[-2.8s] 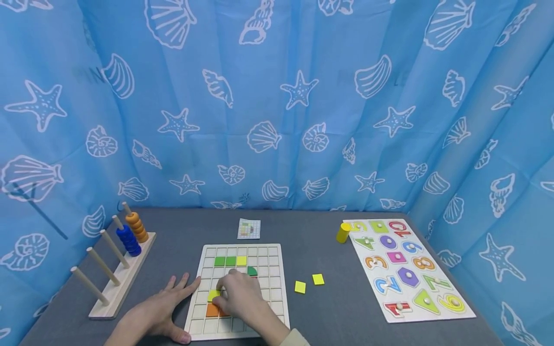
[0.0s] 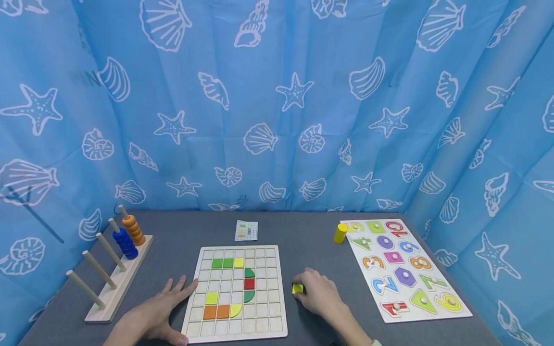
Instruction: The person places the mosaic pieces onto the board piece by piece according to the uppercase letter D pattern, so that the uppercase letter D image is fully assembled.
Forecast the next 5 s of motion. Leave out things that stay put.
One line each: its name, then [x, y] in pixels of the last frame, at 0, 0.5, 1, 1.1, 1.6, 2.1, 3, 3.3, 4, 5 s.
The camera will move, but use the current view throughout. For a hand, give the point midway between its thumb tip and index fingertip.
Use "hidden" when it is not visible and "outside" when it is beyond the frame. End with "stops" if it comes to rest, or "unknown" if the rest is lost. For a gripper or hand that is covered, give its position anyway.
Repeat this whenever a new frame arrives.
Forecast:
yellow square mosaic tile: [298, 288] [296, 288] [288, 286] [284, 286] [260, 287] [233, 288] [213, 288] stops
right hand: [298, 293] [296, 292] [288, 289] [284, 289] [261, 289] [234, 291] [216, 291] [221, 287] [222, 285] [254, 273]

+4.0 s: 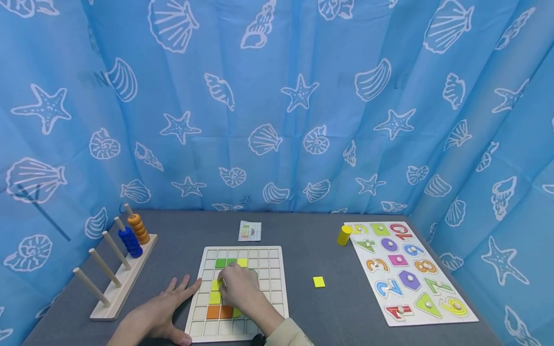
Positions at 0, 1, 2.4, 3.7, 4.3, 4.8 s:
yellow square mosaic tile: [319, 282] [319, 282] [318, 282] [311, 280] [296, 276] [263, 277]
right hand: [225, 285] [258, 274] [320, 284] [312, 285] [296, 281] [264, 279]

